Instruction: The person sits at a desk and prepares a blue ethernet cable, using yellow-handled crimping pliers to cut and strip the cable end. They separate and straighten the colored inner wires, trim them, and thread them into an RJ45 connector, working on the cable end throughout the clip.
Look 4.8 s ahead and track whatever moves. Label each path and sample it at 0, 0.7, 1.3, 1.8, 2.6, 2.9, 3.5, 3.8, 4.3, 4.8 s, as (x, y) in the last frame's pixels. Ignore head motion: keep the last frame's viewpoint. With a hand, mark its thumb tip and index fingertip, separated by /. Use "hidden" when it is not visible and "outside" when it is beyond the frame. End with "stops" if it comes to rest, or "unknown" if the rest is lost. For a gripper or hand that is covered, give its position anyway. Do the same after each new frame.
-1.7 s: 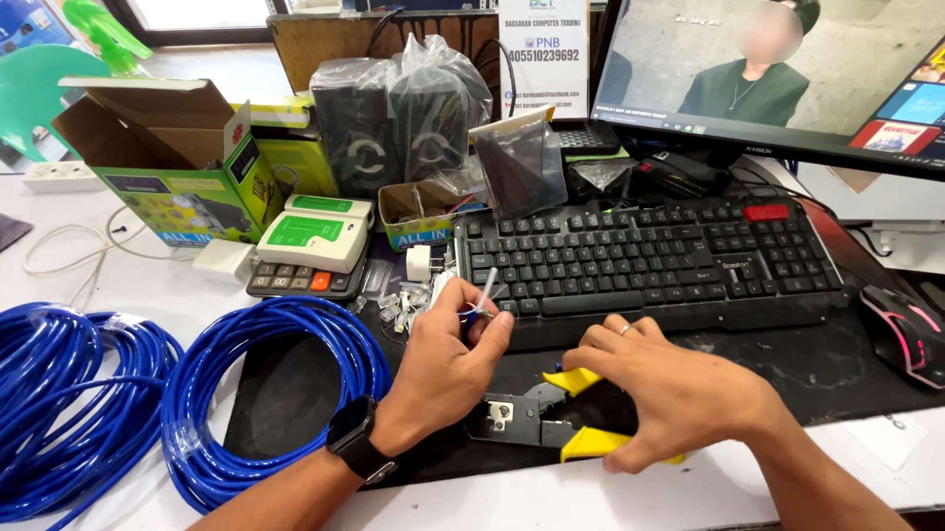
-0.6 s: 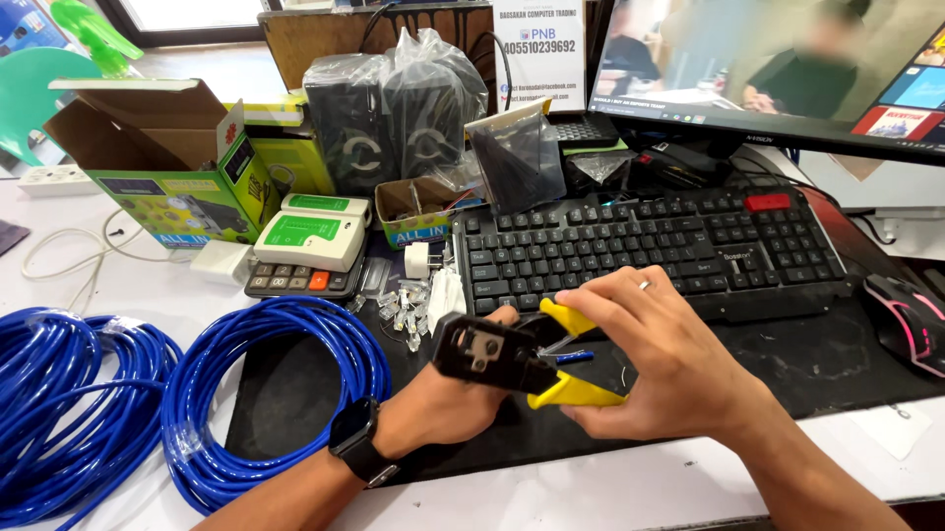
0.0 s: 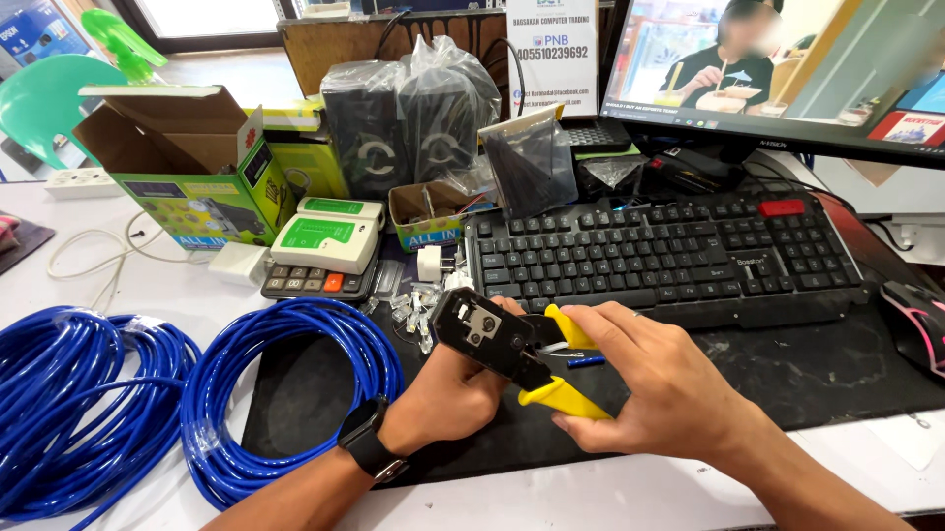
yellow-handled crimping pliers: (520, 355) (515, 351) (528, 331) (593, 294) (615, 355) (595, 344) (512, 385) (488, 380) (461, 375) (364, 397)
coiled blue ethernet cable with stripped end: (372, 363) (373, 362) (374, 363) (372, 362) (371, 362) (371, 362) (371, 364) (369, 363) (356, 359) (263, 351)
left hand: (512, 366)/(530, 345) (503, 362)/(518, 333) (522, 355)/(536, 343) (528, 352)/(517, 341) (498, 324)/(486, 319) (495, 306)/(488, 297) (485, 321)/(493, 328) (466, 306)/(475, 312) (437, 304)/(451, 307) (345, 317)/(370, 324)
right hand: (562, 419)/(565, 309) (553, 403)/(568, 316) (563, 406)/(559, 326) (639, 346)/(586, 302) (661, 422)/(613, 328) (638, 411)/(604, 314) (596, 387)/(595, 355) (633, 465)/(638, 422) (592, 382)/(576, 368) (602, 402)/(562, 389)

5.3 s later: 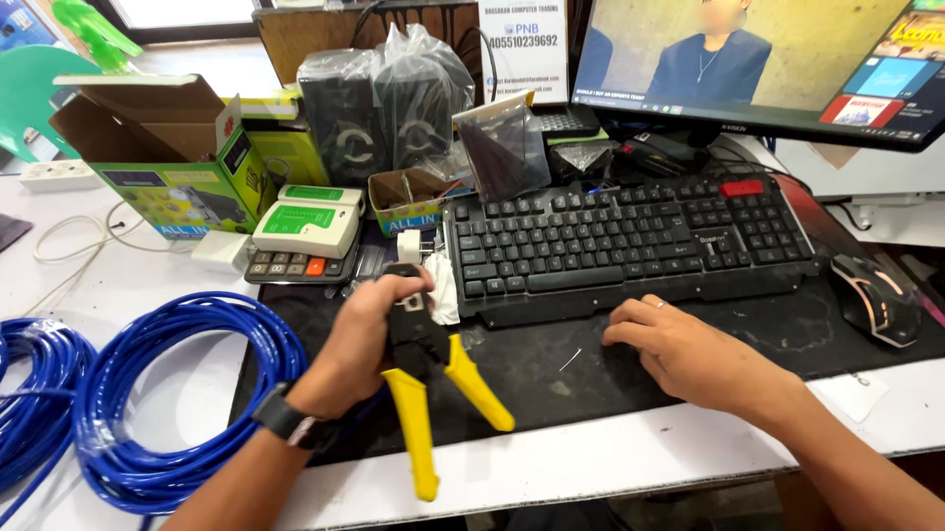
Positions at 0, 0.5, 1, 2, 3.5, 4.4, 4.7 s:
yellow-handled crimping pliers: (424, 357) (463, 354) (529, 334) (638, 343) stops
coiled blue ethernet cable with stripped end: (281, 354) (302, 357) (304, 355) (304, 348) stops
left hand: (411, 278)/(430, 287) (450, 285)/(467, 288) (422, 284)/(430, 268) (474, 343)/(487, 300) (552, 351)/(545, 278) (536, 378)/(551, 370) (431, 273)/(450, 226)
right hand: (643, 354)/(610, 339) (482, 414)/(509, 288) (556, 390)/(517, 298) (519, 338)/(509, 317) (506, 343)/(505, 307) (500, 362)/(480, 271) (510, 313)/(501, 262)

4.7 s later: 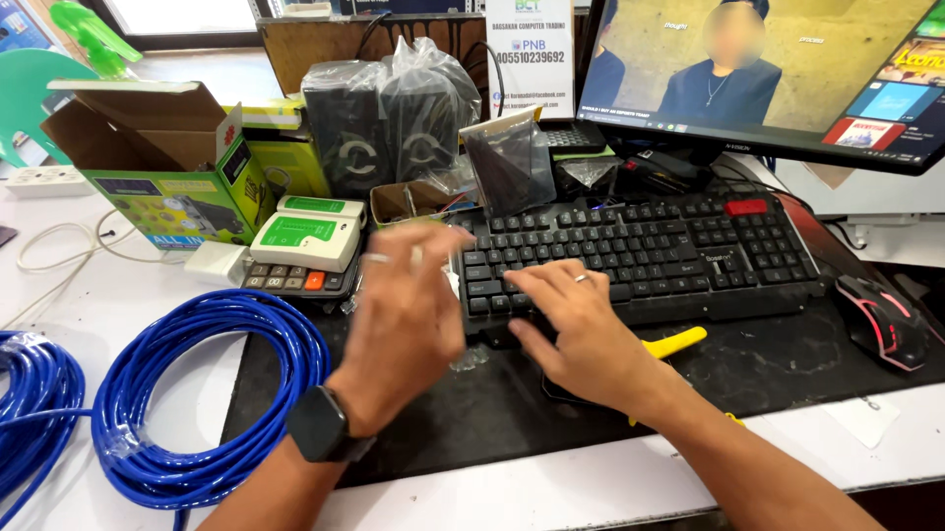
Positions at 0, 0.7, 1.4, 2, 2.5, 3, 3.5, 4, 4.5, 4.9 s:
coiled blue ethernet cable with stripped end: (306, 363) (307, 365) (309, 358) (311, 359) (314, 360) (312, 356) (315, 357) (317, 352) (326, 348) (329, 342)
left hand: (438, 290)/(460, 242) (501, 320)/(507, 297) (462, 283)/(484, 299) (498, 305)/(512, 316) (489, 299)/(502, 305) (483, 295)/(497, 295) (493, 308)/(508, 317) (499, 317)/(512, 334) (493, 328)/(505, 328) (480, 347)/(491, 345)
right hand: (517, 332)/(509, 280) (510, 323)/(505, 314) (550, 297)/(548, 294) (536, 300)/(533, 282) (537, 303)/(536, 281) (543, 306)/(530, 294) (542, 304)/(530, 303) (537, 329)/(540, 310) (547, 323)/(527, 330) (537, 304)/(509, 322)

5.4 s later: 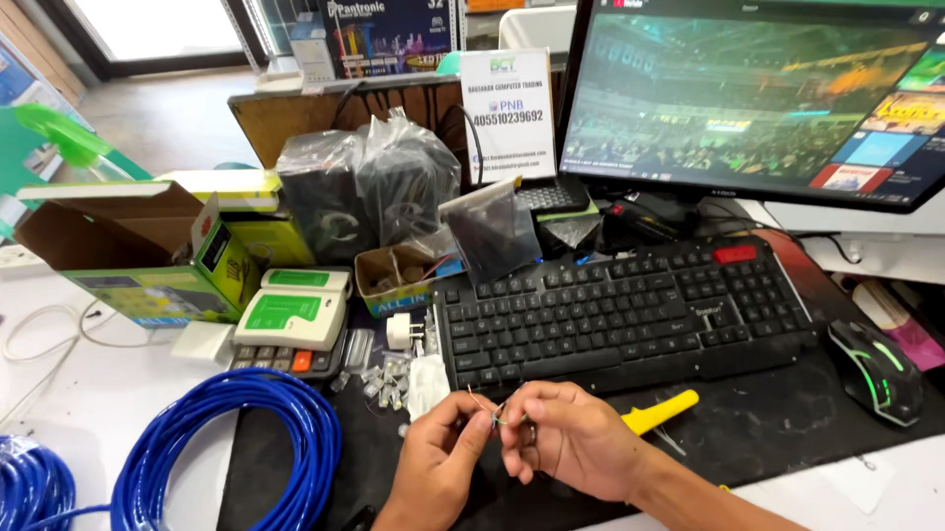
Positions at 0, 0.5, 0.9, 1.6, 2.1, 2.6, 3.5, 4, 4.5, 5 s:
black keyboard: (620, 316) (620, 316) (620, 316) (620, 316) (620, 316) (620, 316) (620, 316) (623, 314) (580, 255) (582, 256)
dark plastic packet with yellow header: (492, 230) (492, 230) (492, 230) (492, 230) (492, 230) (492, 230) (314, 266) (310, 301) stops
left hand: (486, 422)/(494, 421) (473, 337)/(481, 346) (485, 351)/(494, 353) (486, 352)/(497, 352) (414, 323)/(428, 334) (403, 312)/(427, 333) (447, 341)/(419, 342) (442, 336)/(420, 339) (434, 337)/(402, 315) (427, 335)/(396, 309)
right hand: (533, 402)/(517, 423) (532, 334)/(516, 350) (536, 330)/(511, 343) (540, 338)/(522, 353) (492, 437)/(472, 341) (553, 262)/(557, 231) (509, 240)/(515, 232) (603, 238)/(601, 230) (586, 182)/(588, 174) (591, 188)/(586, 179)

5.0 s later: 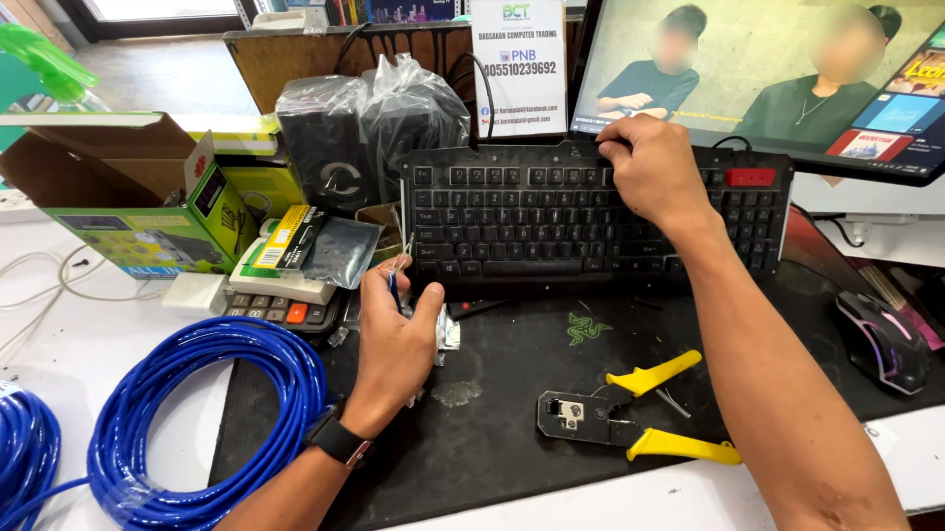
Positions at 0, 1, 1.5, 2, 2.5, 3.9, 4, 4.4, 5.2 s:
black keyboard: (594, 215) (587, 252) stops
left hand: (435, 286)/(403, 261) (476, 329)/(475, 329) (498, 344)/(501, 339) (511, 314)/(521, 316) (516, 323)/(520, 322) (521, 320)/(522, 323) (520, 318)/(521, 323) (518, 318)/(523, 326) (516, 322)/(527, 327)
right hand: (606, 145)/(602, 136) (532, 295)/(528, 282) (539, 314)/(533, 315) (550, 293)/(531, 295) (559, 291)/(544, 314) (557, 306)/(548, 323) (554, 306)/(543, 320) (560, 302)/(543, 310) (538, 344)/(531, 336)

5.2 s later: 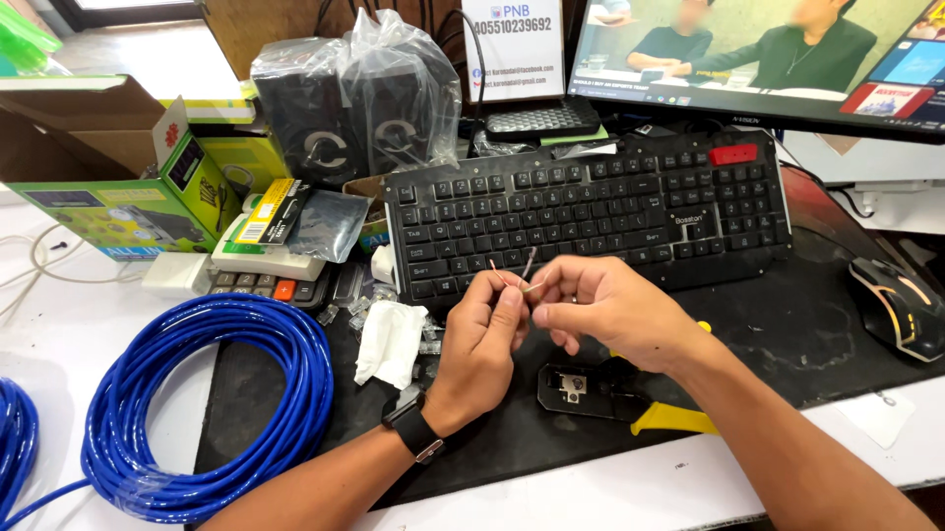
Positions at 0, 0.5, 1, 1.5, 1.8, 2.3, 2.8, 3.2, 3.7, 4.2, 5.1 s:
left hand: (515, 291)/(528, 297) (540, 306)/(540, 311) (499, 279)/(511, 295) (513, 300)/(526, 307) (514, 295)/(524, 301) (533, 311)/(532, 315) (536, 313)/(534, 321) (536, 309)/(534, 324) (537, 310)/(535, 327) (537, 311)/(537, 333) (564, 351)/(551, 359)
right hand: (539, 314)/(531, 306) (571, 276)/(571, 292) (534, 313)/(548, 309) (546, 323)/(551, 328) (550, 304)/(544, 297) (551, 323)/(561, 326) (574, 288)/(567, 308) (576, 289)/(560, 305) (577, 287)/(561, 305) (568, 291)/(561, 313) (577, 309)/(585, 336)

